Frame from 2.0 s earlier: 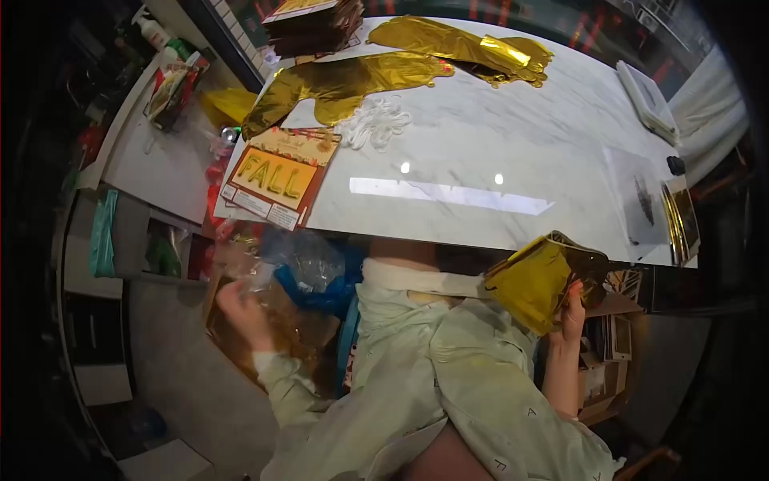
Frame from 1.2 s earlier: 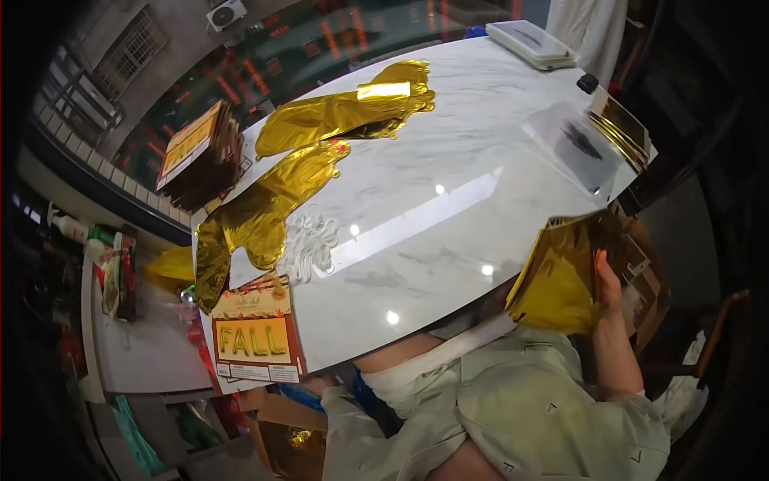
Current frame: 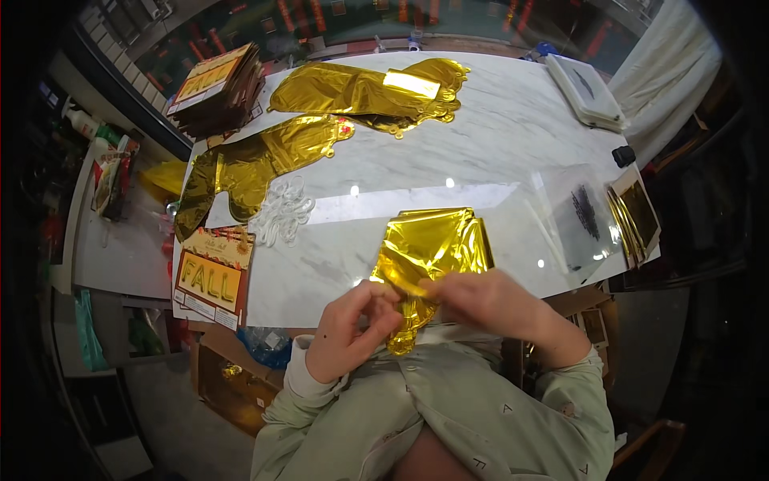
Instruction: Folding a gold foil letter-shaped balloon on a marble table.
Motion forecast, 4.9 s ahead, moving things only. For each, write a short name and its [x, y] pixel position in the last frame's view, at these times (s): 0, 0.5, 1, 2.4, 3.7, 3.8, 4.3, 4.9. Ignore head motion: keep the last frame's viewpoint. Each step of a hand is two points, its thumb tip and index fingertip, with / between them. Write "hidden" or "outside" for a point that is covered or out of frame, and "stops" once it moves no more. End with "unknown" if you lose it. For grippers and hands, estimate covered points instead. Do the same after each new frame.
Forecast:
gold foil letter A balloon stack: [430, 262] [471, 235] [450, 247] [448, 219] stops
left hand: [400, 317]/[388, 305] [427, 339]/[422, 285] [429, 278]/[434, 224] [427, 245]/[425, 226] [472, 303]/[476, 290] [470, 298]/[472, 289] [472, 289]/[465, 284] [473, 280]/[469, 279]
right hand: [450, 311]/[425, 286] [571, 210]/[583, 188] [515, 229]/[497, 215] [392, 155]/[377, 150] [531, 299]/[529, 288] [526, 298]/[528, 289] [508, 266]/[519, 265] [514, 312]/[511, 291]

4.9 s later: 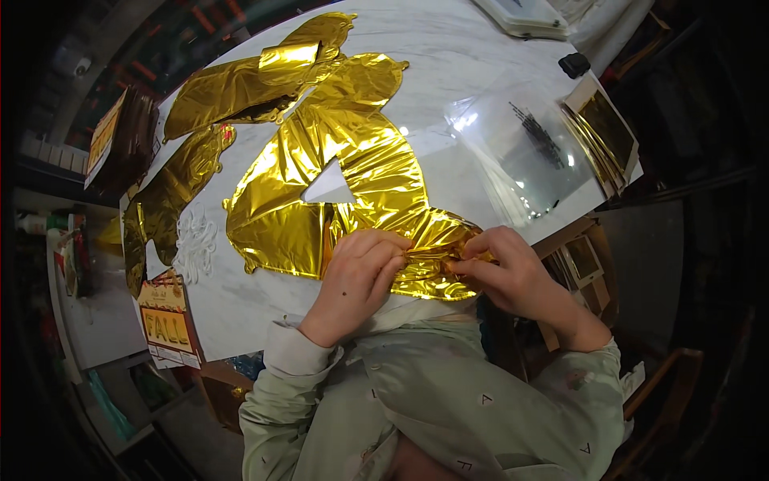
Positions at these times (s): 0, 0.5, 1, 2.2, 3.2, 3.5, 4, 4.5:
left hand: [400, 261]/[397, 262] [410, 277]/[396, 245] [398, 267]/[394, 250] [391, 260]/[387, 257] [409, 276]/[423, 256] [400, 265]/[402, 256] [382, 260]/[379, 261] [407, 283]/[415, 265]
right hand: [464, 286]/[452, 264] [467, 277]/[463, 262] [436, 256]/[441, 242] [469, 263]/[467, 243] [457, 254]/[460, 247] [460, 248]/[448, 232] [478, 286]/[463, 267] [465, 263]/[464, 250]

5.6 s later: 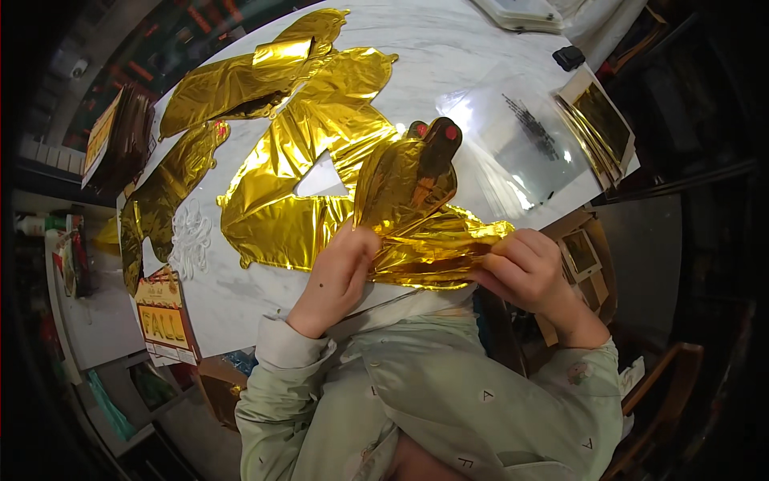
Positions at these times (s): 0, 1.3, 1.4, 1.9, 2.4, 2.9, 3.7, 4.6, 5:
gold foil letter A balloon stack: [351, 190] [365, 182] [362, 181] [360, 178] [356, 178] [363, 177] [351, 179] [361, 178] [354, 179]
left hand: [370, 256]/[374, 251] [384, 273]/[397, 261] [385, 271]/[390, 259] [369, 261]/[365, 254] [360, 256]/[358, 251] [358, 252]/[359, 239] [354, 258]/[364, 267] [375, 263]/[380, 262] [380, 279]/[369, 258]
right hand: [481, 272]/[488, 262] [438, 272]/[453, 267] [437, 271]/[449, 266] [461, 277]/[461, 264] [457, 267]/[453, 252] [462, 269]/[450, 258] [440, 266]/[451, 256] [450, 254]/[458, 238] [462, 262]/[457, 250]

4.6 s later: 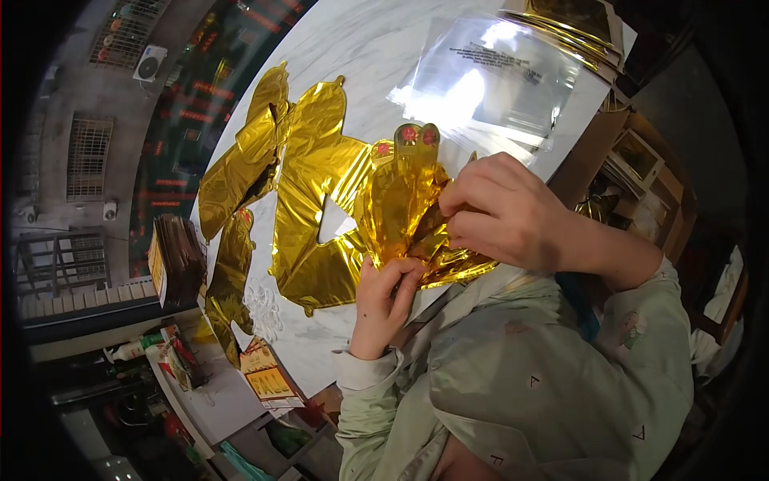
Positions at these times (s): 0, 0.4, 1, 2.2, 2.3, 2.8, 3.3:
left hand: [413, 271]/[416, 268] [426, 282]/[405, 269] [432, 287]/[415, 257] [414, 272]/[408, 256] [406, 267]/[407, 254] [431, 285]/[410, 256] [414, 274]/[410, 254]
right hand: [461, 242]/[455, 227] [483, 242]/[471, 234] [465, 261]/[443, 261] [465, 250]/[469, 231] [479, 262]/[482, 241] [494, 244]/[496, 234] [463, 240]/[450, 217]

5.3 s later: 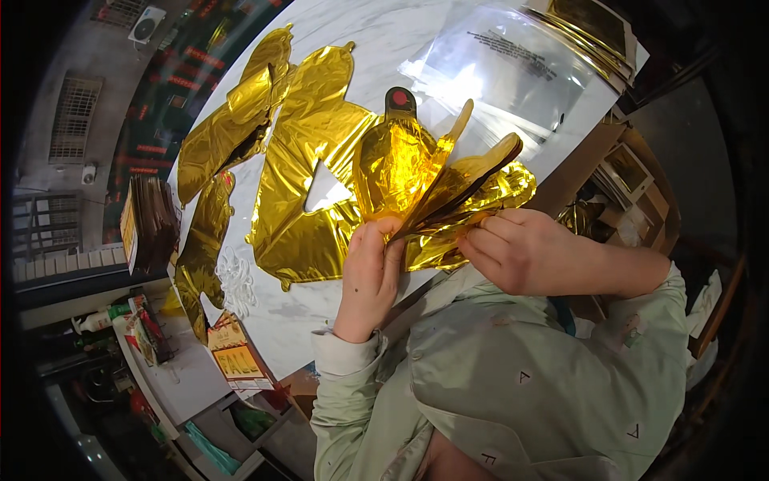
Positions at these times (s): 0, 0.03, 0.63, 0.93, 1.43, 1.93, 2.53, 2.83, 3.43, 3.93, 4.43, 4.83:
left hand: [398, 241]/[397, 227] [397, 241]/[397, 228] [425, 257]/[403, 231] [408, 247]/[401, 229] [425, 257]/[400, 227] [414, 247]/[404, 227] [404, 247]/[400, 228] [430, 262]/[404, 228] [413, 247]/[402, 227] [434, 265]/[406, 228] [414, 246]/[402, 227] [436, 263]/[406, 225]
right hand: [489, 261]/[476, 246] [490, 261]/[478, 246] [465, 251]/[448, 233] [480, 249]/[462, 240] [444, 245]/[452, 233] [465, 241]/[461, 227] [499, 262]/[478, 239] [474, 244]/[456, 227] [502, 253]/[479, 248] [470, 235]/[469, 224] [488, 271]/[466, 260] [475, 244]/[477, 229]

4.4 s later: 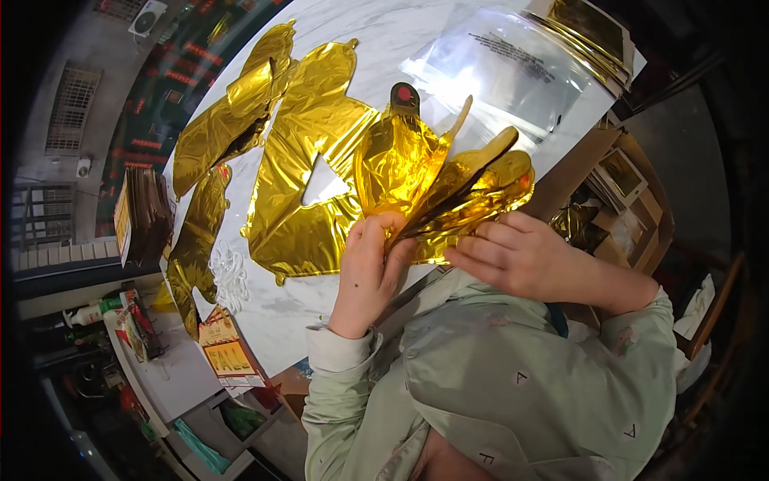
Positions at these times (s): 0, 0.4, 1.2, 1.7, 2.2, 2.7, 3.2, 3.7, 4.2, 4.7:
gold foil letter A balloon stack: [347, 179] [347, 178] [346, 177] [347, 177] [345, 178] [347, 178] [346, 178] [344, 177] [338, 183] [364, 168]
left hand: [410, 243]/[399, 223] [432, 260]/[403, 221] [428, 250]/[400, 217] [403, 244]/[399, 220] [400, 240]/[399, 221] [401, 241]/[398, 220] [404, 243]/[397, 225] [430, 271]/[362, 203] [421, 275]/[378, 192] [358, 161]/[350, 143]
right hand: [484, 268]/[462, 257] [471, 241]/[473, 226] [466, 224]/[469, 210] [492, 203]/[492, 187] [519, 206]/[511, 178] [510, 202]/[502, 190] [507, 161]/[508, 155] [513, 158]/[489, 121] [338, 68]/[347, 62] [350, 56]/[344, 45]

